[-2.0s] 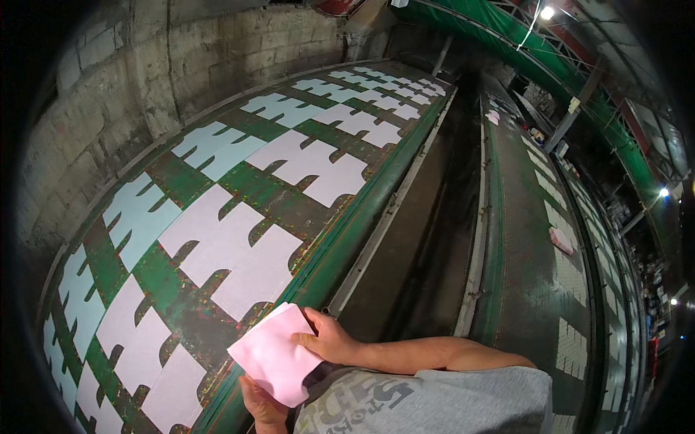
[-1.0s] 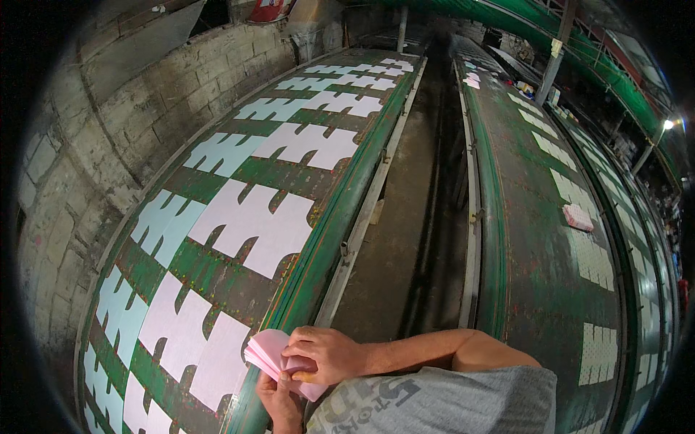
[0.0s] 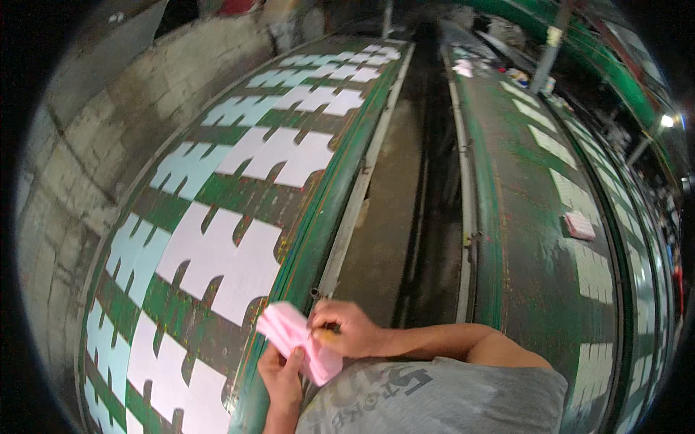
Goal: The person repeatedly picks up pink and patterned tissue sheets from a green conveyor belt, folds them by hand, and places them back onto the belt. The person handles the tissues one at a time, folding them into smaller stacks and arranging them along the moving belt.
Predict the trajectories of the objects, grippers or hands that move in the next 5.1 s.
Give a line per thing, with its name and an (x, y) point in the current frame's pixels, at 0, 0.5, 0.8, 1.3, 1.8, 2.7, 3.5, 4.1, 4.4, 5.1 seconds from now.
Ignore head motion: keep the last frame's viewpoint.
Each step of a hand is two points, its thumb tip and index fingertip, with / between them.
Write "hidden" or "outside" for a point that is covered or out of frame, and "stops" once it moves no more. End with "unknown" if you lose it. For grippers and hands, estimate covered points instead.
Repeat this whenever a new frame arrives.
pink fabric stack: (295, 340) (358, 258) (362, 250) (346, 243) (375, 196) (402, 197) (396, 181) (434, 146) (443, 139) (459, 117)
folded pink fabric: hidden hidden hidden hidden (429, 189) (495, 205) (509, 224) (511, 206) (508, 202) (498, 165)
left hand: (301, 346)/(297, 336) (362, 262)/(358, 253) (366, 252)/(361, 246) (350, 253)/(347, 246) (373, 201)/(373, 193) (390, 197)/(396, 191) (386, 181)/(387, 177) (428, 144)/(430, 144) (437, 132)/(439, 135) (456, 110)/(462, 121)
right hand: (315, 333)/(315, 328) (377, 254)/(377, 253) (379, 247)/(378, 244) (359, 237)/(362, 239) (442, 171)/(438, 172) (509, 192)/(508, 192) (518, 216)/(518, 217) (517, 200)/(521, 199) (518, 198)/(527, 195) (504, 163)/(508, 161)

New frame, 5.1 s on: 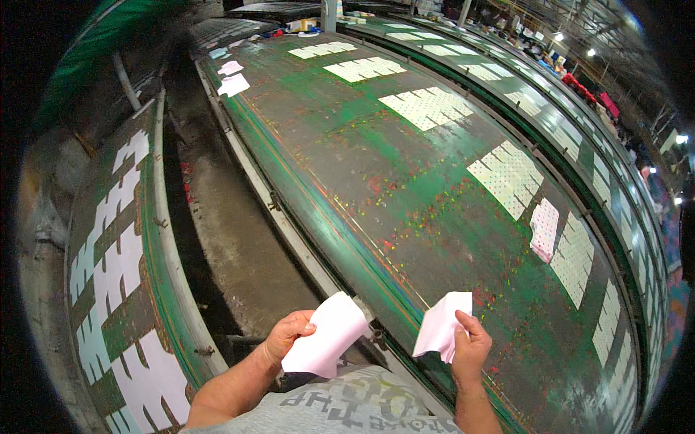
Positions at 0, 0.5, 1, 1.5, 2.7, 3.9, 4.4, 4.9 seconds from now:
pink fabric stack: (328, 334) (304, 289) (247, 250) (214, 190) (293, 166) (305, 188) (361, 258) (372, 286)
folded pink fabric: (443, 325) (422, 300) (346, 249) (274, 116) (271, 121) stops
left hand: (311, 328)/(336, 324) (288, 281)/(304, 274) (226, 242)/(246, 240) (200, 190)/(214, 186) (286, 165)/(294, 164) (303, 193)/(309, 191) (357, 264)/(363, 260) (367, 287)/(374, 279)
right hand: (458, 329)/(458, 314) (430, 298)/(428, 286) (343, 239)/(334, 233) (270, 109)/(280, 99) (306, 173)/(306, 171) (310, 198)/(319, 195) (367, 271)/(377, 273) (402, 305)/(401, 306)

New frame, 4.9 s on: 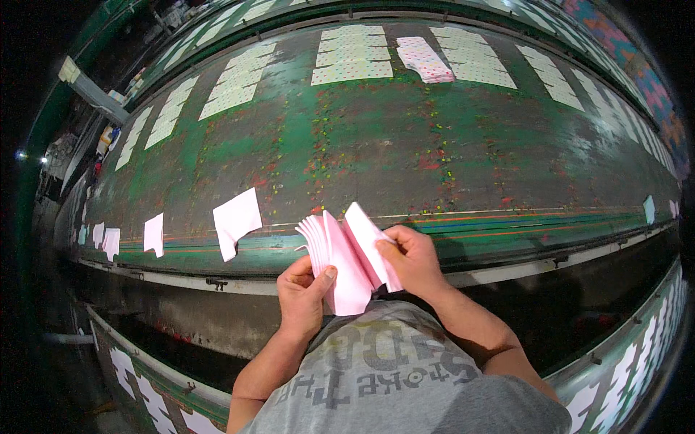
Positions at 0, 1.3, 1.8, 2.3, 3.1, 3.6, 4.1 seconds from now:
pink fabric stack: (337, 264) (399, 244) (471, 249) (496, 228) (542, 222) (579, 234) (578, 218)
folded pink fabric: (371, 244) (407, 199) stops
folded pink fabric: hidden hidden (532, 208) (541, 189) stops
left hand: (334, 269)/(333, 257) (393, 249)/(392, 231) (463, 255)/(463, 239) (494, 236)/(492, 221) (544, 227)/(542, 217) (581, 236)/(577, 226) (578, 223)/(575, 211)
right hand: (378, 245)/(378, 246) (416, 243)/(417, 242) (562, 208)/(563, 201) (524, 226)/(520, 217) (550, 223)/(550, 223) (583, 229)/(581, 231) (623, 192)/(622, 189)

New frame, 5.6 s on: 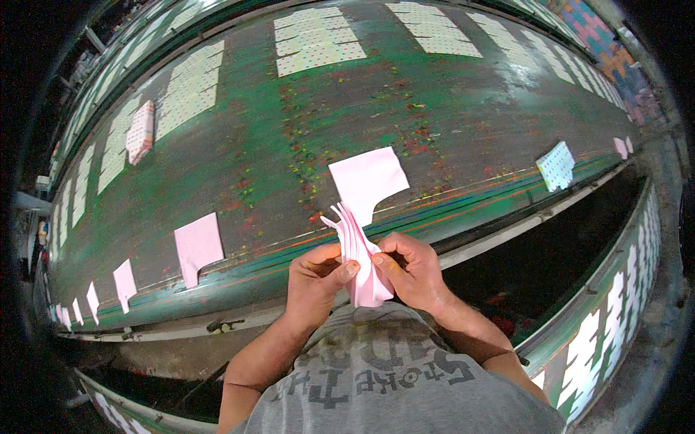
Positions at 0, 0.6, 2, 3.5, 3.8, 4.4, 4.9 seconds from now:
pink fabric stack: (359, 260) (399, 245) (507, 185) (555, 178) (567, 170) (585, 171) (581, 173)
folded pink fabric: hidden hidden hidden (560, 177) (583, 151) (575, 143) (575, 143)
left hand: (355, 267)/(356, 248) (398, 252)/(397, 235) (515, 183)/(511, 174) (560, 170)/(556, 163) (575, 167)/(569, 161) (591, 168)/(584, 161) (556, 166)/(551, 156)
right hand: (375, 257)/(378, 257) (408, 249)/(413, 246) (523, 189)/(518, 183) (580, 166)/(575, 164) (598, 148)/(596, 145) (597, 173)/(590, 168) (590, 171)/(589, 171)

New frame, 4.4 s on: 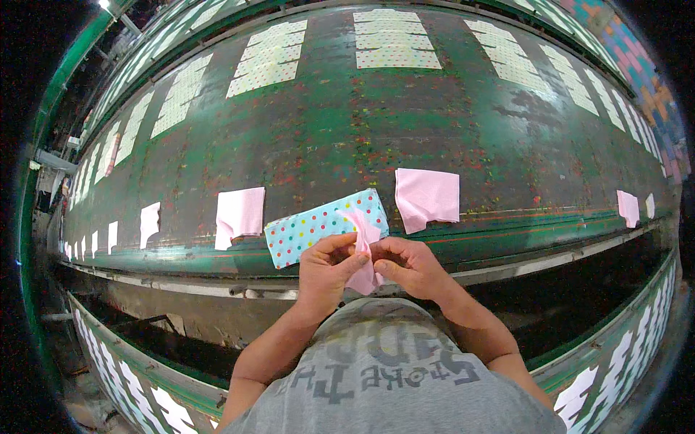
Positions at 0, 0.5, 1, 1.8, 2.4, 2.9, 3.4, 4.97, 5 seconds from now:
pink fabric stack: (364, 255) (390, 253) (421, 232) (591, 173) (563, 190) stops
blue polka-dot fabric stack: (320, 226) (320, 226) (327, 232) (297, 228) (393, 207) (517, 226) (562, 213) (573, 56) (570, 56)
left hand: (362, 254)/(360, 236) (290, 235)/(281, 219) (278, 247)/(264, 256) (266, 241)/(258, 239) (386, 213)/(352, 182) (514, 193)/(502, 177) (566, 195)/(559, 180) (528, 200)/(521, 181) (527, 200)/(521, 181)
right hand: (375, 268)/(367, 253) (394, 256)/(400, 255) (429, 235)/(427, 229) (597, 188)/(596, 182) (523, 213)/(515, 200) (563, 228)/(534, 222) (581, 229)/(580, 224) (587, 65)/(586, 64) (584, 63)/(583, 62)

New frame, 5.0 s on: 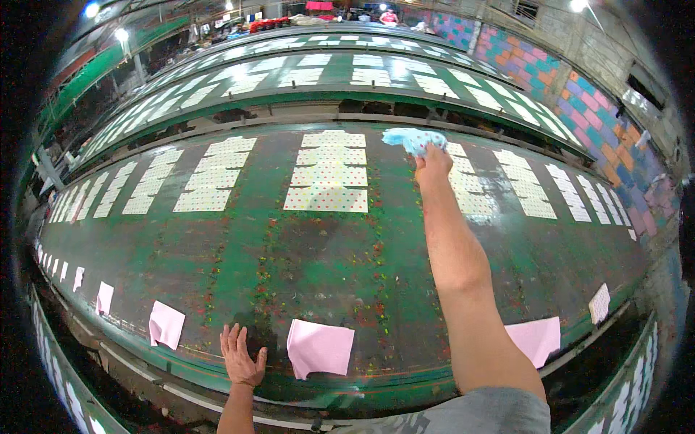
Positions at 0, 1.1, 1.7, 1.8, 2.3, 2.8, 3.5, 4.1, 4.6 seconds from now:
blue polka-dot fabric stack: (415, 140) (400, 173) stops
wide pink fabric stack: (535, 339) (535, 339) (510, 337) (509, 337) (545, 343) (505, 368) (439, 394) (449, 386) (459, 384)
left hand: (263, 349)/(244, 329) (244, 336)/(230, 318) (414, 372)/(421, 357) (430, 375)/(437, 360) (474, 361)/(467, 347) (418, 385)/(453, 360) (449, 395)/(442, 381) (459, 393)/(453, 389) (470, 391)/(466, 384)
right hand: (428, 143)/(433, 141) (513, 343)/(517, 336) (548, 330)/(548, 336) (544, 330)/(544, 336) (556, 340)/(555, 331) (560, 342)/(545, 328) (466, 410)/(469, 388) (476, 385)/(481, 380) (485, 383)/(490, 382)

